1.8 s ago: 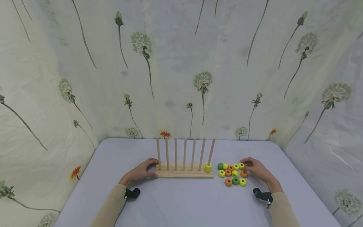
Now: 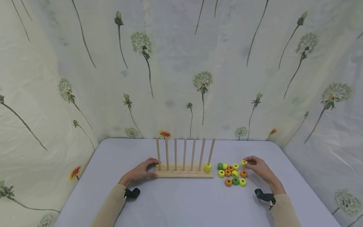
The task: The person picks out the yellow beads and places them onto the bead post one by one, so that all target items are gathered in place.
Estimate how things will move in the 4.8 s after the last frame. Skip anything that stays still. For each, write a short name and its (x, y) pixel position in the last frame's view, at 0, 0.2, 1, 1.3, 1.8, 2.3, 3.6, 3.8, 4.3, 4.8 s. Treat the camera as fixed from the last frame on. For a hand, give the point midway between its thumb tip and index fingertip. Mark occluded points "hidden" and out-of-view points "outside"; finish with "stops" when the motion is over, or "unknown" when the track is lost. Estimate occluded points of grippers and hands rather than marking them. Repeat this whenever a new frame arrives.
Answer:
yellow bead: (244, 163) (243, 161) (239, 154) (235, 150) (228, 143) (222, 137) (215, 136) (214, 137) stops
right hand: (247, 160) (247, 159) (243, 152) (240, 149) (232, 141) (227, 136) (220, 136) stops

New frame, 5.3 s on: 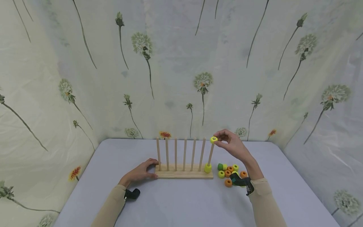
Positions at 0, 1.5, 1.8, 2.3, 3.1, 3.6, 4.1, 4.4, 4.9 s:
yellow bead: (214, 140) (208, 164) stops
right hand: (220, 138) (223, 139) (228, 140) (236, 146) (244, 154) (243, 159) (241, 163) stops

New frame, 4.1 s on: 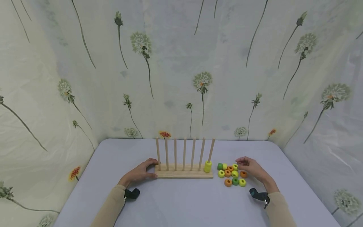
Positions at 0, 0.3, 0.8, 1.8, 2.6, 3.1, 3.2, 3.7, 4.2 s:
yellow bead: (235, 167) (235, 167) (235, 166) (236, 165) (238, 163) (238, 161) (237, 160) (237, 157) (234, 151)
right hand: (241, 162) (240, 163) (239, 164) (240, 164) (242, 161) (241, 158) (241, 157) (241, 155) (238, 148)

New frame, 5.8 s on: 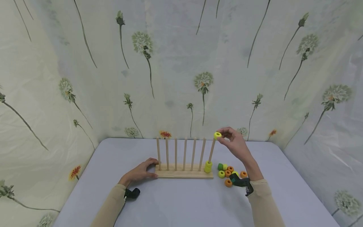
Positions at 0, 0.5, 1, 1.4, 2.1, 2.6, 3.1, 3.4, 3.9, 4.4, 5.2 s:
yellow bead: (217, 136) (216, 135) (215, 136) (214, 138) (214, 140) (209, 161) stops
right hand: (223, 135) (222, 135) (221, 136) (220, 137) (219, 138) (220, 138) (221, 139) (223, 140) (229, 144) (235, 152) (244, 166)

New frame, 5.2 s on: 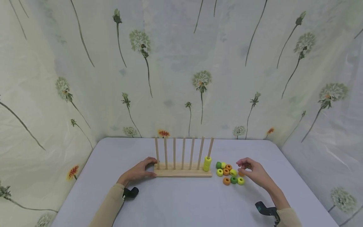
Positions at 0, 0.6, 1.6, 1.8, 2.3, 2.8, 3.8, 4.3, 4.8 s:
yellow bead: (241, 181) (241, 181) (241, 181) (241, 181) (241, 181) (242, 179) (235, 172) (230, 164) (226, 152)
right hand: (242, 164) (246, 172) (246, 178) (246, 178) (245, 178) (246, 176) (239, 168) (235, 161) (231, 151)

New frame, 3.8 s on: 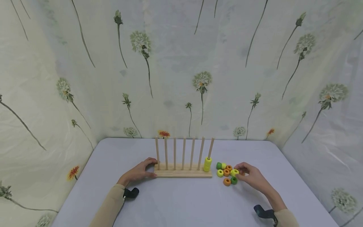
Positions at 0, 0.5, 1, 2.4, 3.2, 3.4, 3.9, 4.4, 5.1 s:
yellow bead: (235, 172) (230, 164) (227, 153) (218, 134) (214, 135) (213, 136) (214, 138) (213, 138) (209, 157)
right hand: (239, 169) (235, 161) (232, 152) (223, 134) (219, 135) stops

